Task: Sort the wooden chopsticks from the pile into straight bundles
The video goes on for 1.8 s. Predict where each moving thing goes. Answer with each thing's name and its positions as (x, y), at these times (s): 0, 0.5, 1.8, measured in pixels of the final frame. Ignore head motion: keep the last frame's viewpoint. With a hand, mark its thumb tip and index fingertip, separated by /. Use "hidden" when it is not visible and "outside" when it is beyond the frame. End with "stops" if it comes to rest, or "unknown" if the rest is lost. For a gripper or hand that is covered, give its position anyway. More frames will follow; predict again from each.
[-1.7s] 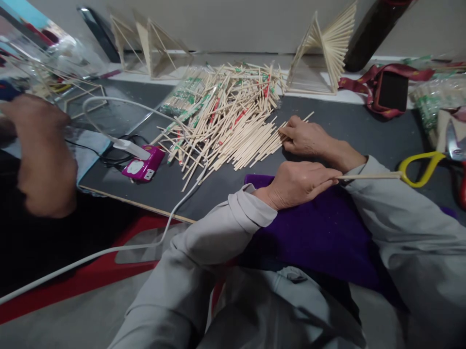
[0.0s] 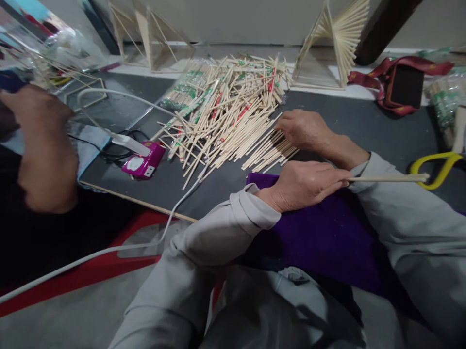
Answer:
small bundle of wooden chopsticks: (379, 178) (374, 163) (307, 131)
left hand: (348, 184)/(349, 179) (343, 177)/(348, 171) (319, 142)/(313, 145)
right hand: (284, 129)/(277, 133) (276, 135)/(276, 138) (313, 145)/(318, 149)

